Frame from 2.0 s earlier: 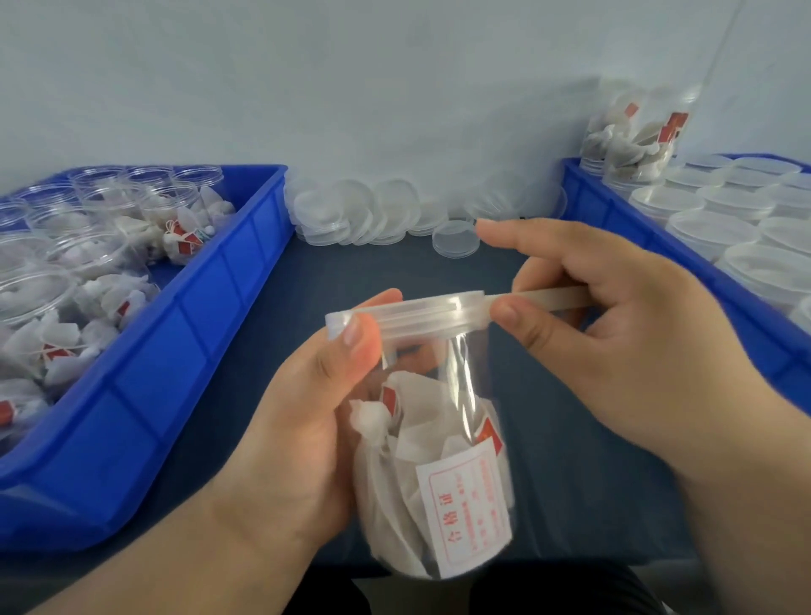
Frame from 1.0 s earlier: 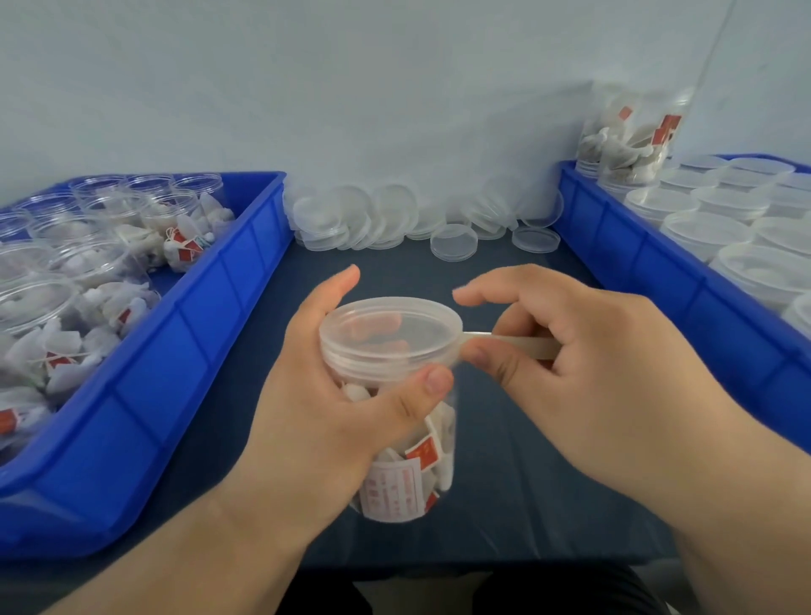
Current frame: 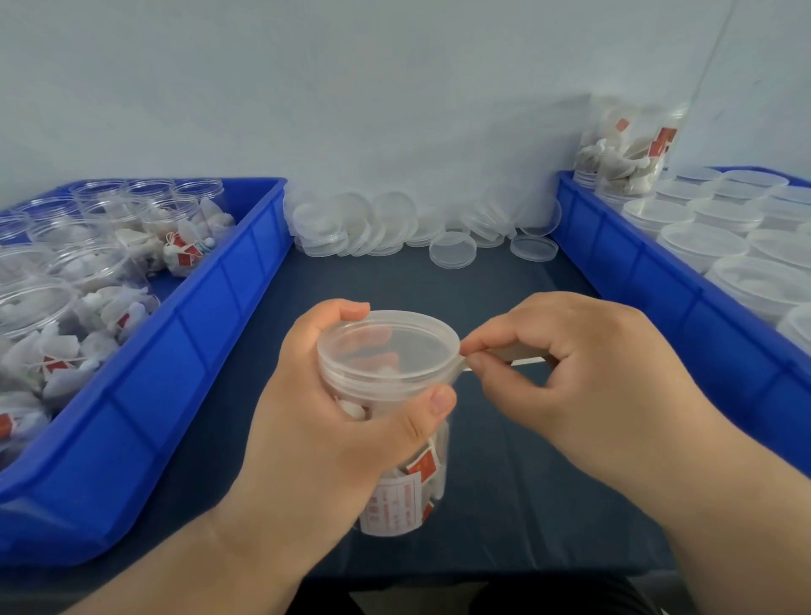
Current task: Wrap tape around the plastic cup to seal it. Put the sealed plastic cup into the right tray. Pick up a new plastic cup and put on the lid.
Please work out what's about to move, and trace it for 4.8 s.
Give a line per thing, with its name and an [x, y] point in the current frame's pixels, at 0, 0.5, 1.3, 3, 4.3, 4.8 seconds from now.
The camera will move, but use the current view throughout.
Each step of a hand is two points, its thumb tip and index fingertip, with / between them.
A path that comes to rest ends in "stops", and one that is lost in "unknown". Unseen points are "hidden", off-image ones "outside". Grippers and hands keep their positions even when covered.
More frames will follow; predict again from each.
clear lidded plastic cup of tea bags: [397, 425] [405, 393] [395, 468] hidden [675, 131] [675, 131]
roll of clear tape: [517, 355] [503, 338] [501, 363] stops
left hand: [455, 413]/[381, 305] [472, 511]/[445, 375] [352, 364]/[382, 279] unknown
right hand: [475, 365]/[450, 359] [483, 316]/[467, 314] [370, 341]/[363, 182] unknown

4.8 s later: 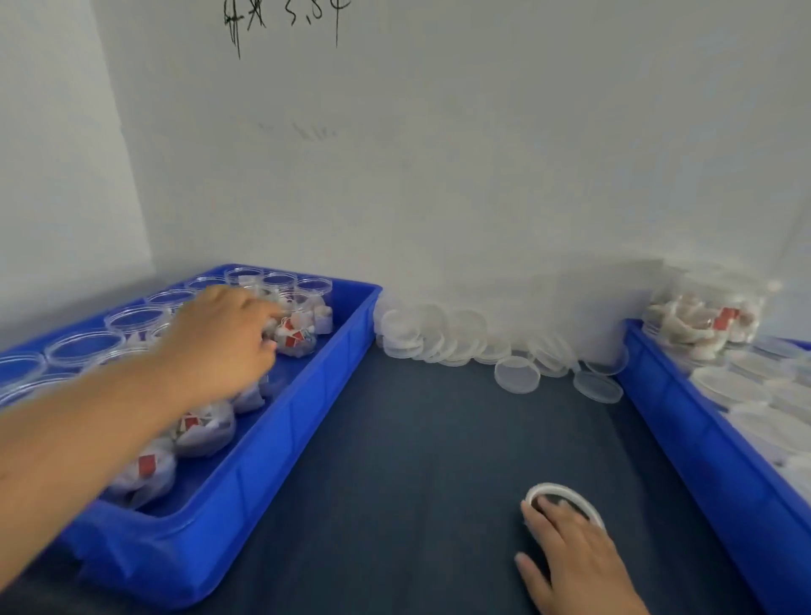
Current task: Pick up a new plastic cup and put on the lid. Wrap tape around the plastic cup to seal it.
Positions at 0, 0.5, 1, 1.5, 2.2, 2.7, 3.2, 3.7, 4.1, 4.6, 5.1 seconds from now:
clear plastic cup of tea bags with green packet: [291, 327] [291, 327] hidden hidden [483, 418] [457, 462] [458, 460] [458, 457] [457, 460] stops
translucent round plastic lid: [517, 374] [517, 374] [517, 374] [517, 374] [517, 374] [517, 374] [517, 374] [514, 389] [496, 397] [458, 426] [457, 427]

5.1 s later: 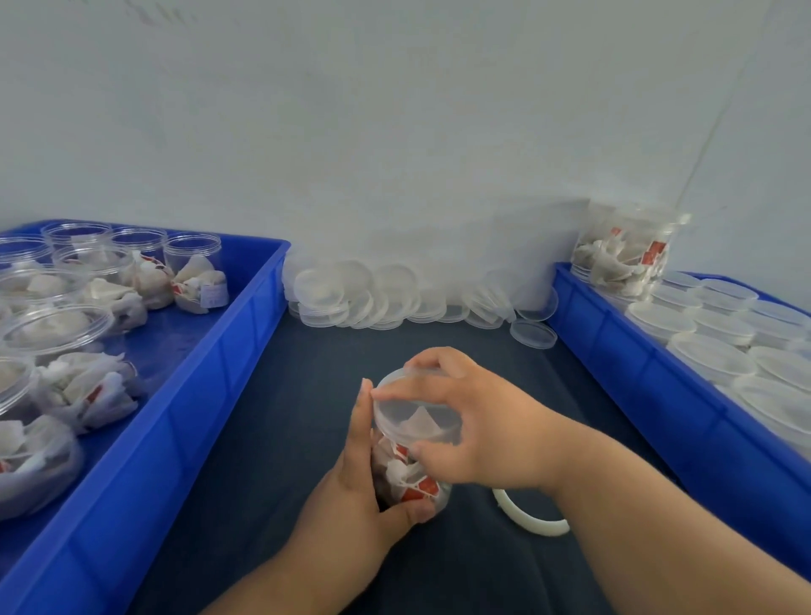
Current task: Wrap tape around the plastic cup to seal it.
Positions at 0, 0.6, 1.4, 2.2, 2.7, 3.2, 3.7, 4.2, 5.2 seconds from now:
roll of clear tape: [533, 508] [533, 508] [533, 508] [533, 508] [534, 500] [534, 493] [589, 484] [605, 525] [632, 464]
clear plastic cup of tea bags with green packet: [413, 450] [414, 452] [419, 448] [421, 473] [428, 493] [441, 492] [502, 548] [502, 548] [494, 566]
translucent round plastic lid: [417, 406] [419, 408] [421, 408] [417, 436] [430, 469] [457, 466] [575, 591] [575, 591] [536, 506]
left hand: [433, 502]/[356, 384] [429, 499]/[363, 391] [433, 502]/[397, 390] [445, 536]/[407, 409] [447, 566]/[422, 447] [466, 574]/[382, 406] [575, 515]/[530, 438] [537, 521]/[516, 531] [524, 528]/[435, 364]
right hand: [406, 450]/[369, 390] [385, 444]/[388, 360] [421, 457]/[431, 335] [408, 483]/[389, 381] [418, 529]/[395, 397] [509, 530]/[514, 498] [567, 536]/[562, 533] [561, 579]/[557, 543] [600, 519]/[569, 519]

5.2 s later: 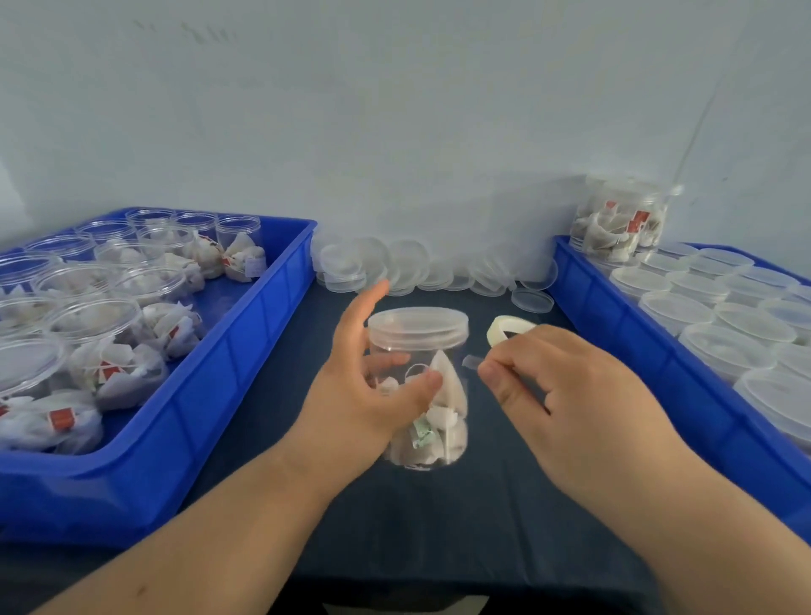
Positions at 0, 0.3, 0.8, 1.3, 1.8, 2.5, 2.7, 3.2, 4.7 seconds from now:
roll of clear tape: [517, 340] [525, 317] [524, 319] [530, 352] [554, 372] [555, 369] [562, 358] [551, 359] [566, 368]
clear plastic cup of tea bags with green packet: [422, 393] [437, 407] [436, 411] [438, 416] [425, 435] [440, 443] [451, 446] [429, 432] [454, 465]
translucent round plastic lid: [418, 325] [445, 325] [444, 329] [451, 335] [436, 346] [451, 346] [461, 346] [435, 340] [466, 360]
left hand: [447, 379]/[393, 278] [467, 390]/[432, 310] [473, 395]/[433, 309] [513, 410]/[439, 315] [451, 352]/[422, 325] [441, 359]/[431, 340] [465, 373]/[427, 310] [433, 341]/[453, 366] [464, 382]/[480, 374]
right hand: [484, 363]/[480, 380] [493, 338]/[484, 361] [496, 351]/[486, 373] [485, 361]/[485, 388] [530, 345]/[507, 299] [518, 346]/[507, 300] [523, 341]/[510, 284] [529, 347]/[520, 284] [537, 355]/[538, 281]

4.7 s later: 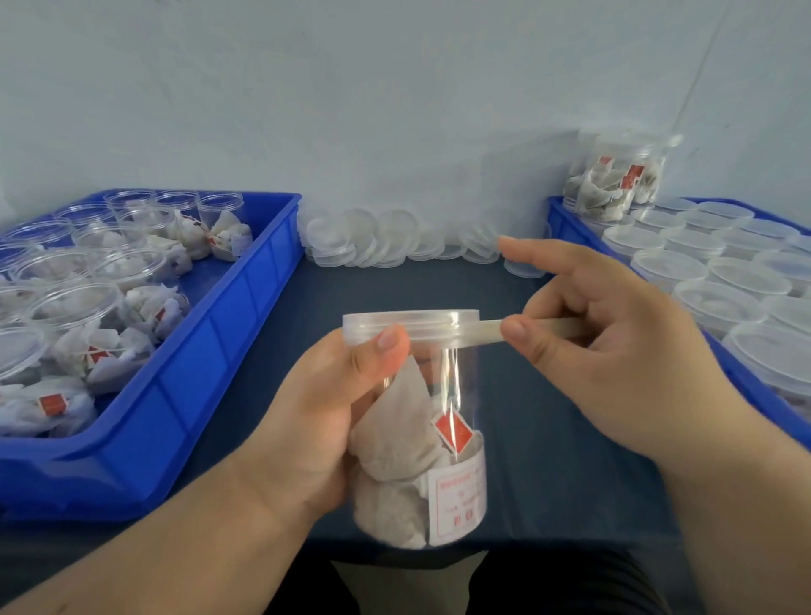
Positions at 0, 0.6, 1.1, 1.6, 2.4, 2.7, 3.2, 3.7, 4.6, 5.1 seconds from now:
roll of clear tape: [535, 330] [521, 330] [541, 330] [526, 327] [529, 332] [528, 327] [515, 339] [535, 345] [529, 348] [539, 330]
clear plastic cup of tea bags with green packet: [416, 431] [412, 399] [407, 411] [414, 409] [403, 428] [416, 436] [430, 422] [419, 449] [406, 424] [428, 438]
translucent round plastic lid: [412, 325] [418, 309] [405, 318] [415, 312] [397, 334] [407, 331] [411, 337] [415, 347] [397, 334] [416, 336]
left hand: [419, 348]/[450, 340] [414, 333]/[428, 288] [410, 331]/[415, 323] [401, 322]/[439, 317] [409, 349]/[401, 324] [413, 357]/[433, 337] [442, 377]/[403, 310] [422, 376]/[410, 323] [425, 356]/[379, 289] [439, 394]/[399, 298]
right hand: [504, 317]/[504, 240] [480, 325]/[477, 243] [521, 316]/[510, 234] [490, 322]/[475, 233] [503, 323]/[491, 243] [491, 324]/[481, 232] [478, 329]/[477, 256] [514, 345]/[494, 258] [492, 346]/[479, 255] [491, 339]/[518, 204]

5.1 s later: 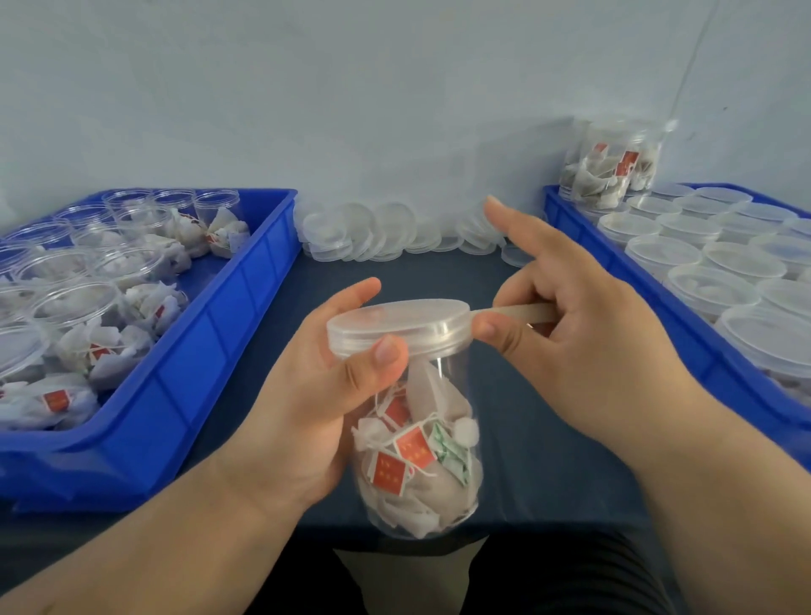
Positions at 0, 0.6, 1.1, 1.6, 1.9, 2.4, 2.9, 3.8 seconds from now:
roll of clear tape: [520, 314] [499, 342] [509, 337] [505, 363] [506, 366] [493, 360] [487, 340] hidden
clear plastic cup of tea bags with green packet: [413, 422] [401, 415] [408, 439] [401, 421] [391, 428] [392, 431] [386, 385] [384, 433]
translucent round plastic lid: [400, 323] [394, 332] [400, 344] [404, 347] [396, 356] [388, 350] [368, 290] [381, 326]
left hand: [416, 377]/[387, 288] [442, 382]/[365, 257] [430, 382]/[395, 298] [436, 407]/[361, 260] [442, 402]/[386, 283] [443, 408]/[401, 307] [396, 315]/[373, 242] [360, 315]/[380, 267]
right hand: [472, 324]/[498, 191] [450, 339]/[445, 264] [466, 336]/[444, 279] [456, 350]/[459, 347] [467, 363]/[453, 371] [457, 357]/[450, 366] [471, 341]/[474, 291] [412, 309]/[362, 290]

